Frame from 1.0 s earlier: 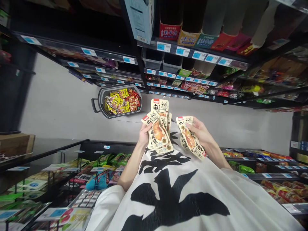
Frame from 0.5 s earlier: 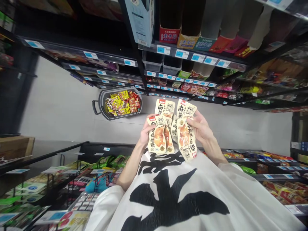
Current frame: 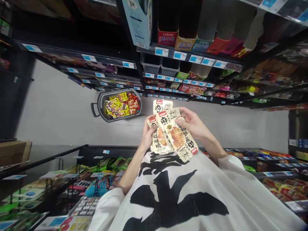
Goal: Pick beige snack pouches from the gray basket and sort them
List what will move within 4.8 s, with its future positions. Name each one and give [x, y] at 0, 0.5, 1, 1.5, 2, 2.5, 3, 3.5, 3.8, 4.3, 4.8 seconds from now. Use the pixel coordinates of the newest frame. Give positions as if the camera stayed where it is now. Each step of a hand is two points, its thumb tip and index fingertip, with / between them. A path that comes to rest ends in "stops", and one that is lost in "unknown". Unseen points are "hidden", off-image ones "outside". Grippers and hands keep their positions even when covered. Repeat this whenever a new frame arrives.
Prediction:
stack of beige snack pouches: [161, 127] [159, 127] [163, 129] [170, 132] [185, 133] [222, 144] [235, 158] [226, 156] [207, 153] [174, 134] [174, 116]
beige snack pouch: [180, 139] [173, 138] [185, 134] [176, 133] [190, 139] hidden hidden hidden hidden hidden hidden
left hand: [156, 125]/[154, 117] [155, 127]/[152, 118] [156, 128]/[155, 120] [163, 130]/[163, 121] [177, 128]/[179, 122] [222, 139]/[220, 129] [250, 142]/[245, 136] [237, 144]/[230, 133] [206, 138]/[196, 124] [178, 138]/[169, 125] [180, 127]/[175, 117]
right hand: [174, 121]/[172, 111] [170, 119]/[168, 117] [186, 143]/[184, 134] [180, 146]/[187, 123] [185, 144]/[182, 131] [218, 150]/[209, 136] [232, 158]/[217, 143] [221, 158]/[208, 143] [206, 159]/[196, 143] [170, 146]/[168, 131] [180, 115]/[179, 85]

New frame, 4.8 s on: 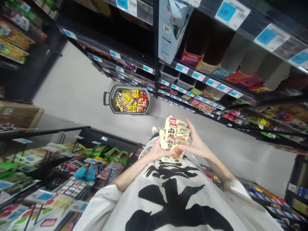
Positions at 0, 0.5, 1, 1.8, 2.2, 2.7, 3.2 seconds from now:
stack of beige snack pouches: [174, 139] [192, 122] [201, 111] [165, 119] [173, 110] [180, 115] [181, 118]
left hand: [176, 152]/[175, 137] [199, 122]/[190, 114] [207, 115]/[197, 107] [169, 119]/[164, 112] [167, 117]/[168, 110] [185, 121]/[181, 112] [186, 120]/[181, 107]
right hand: [180, 144]/[187, 112] [191, 122]/[179, 102] [204, 108]/[193, 103] [169, 123]/[162, 116] [170, 116]/[173, 111] [187, 120]/[176, 109] [185, 125]/[182, 115]

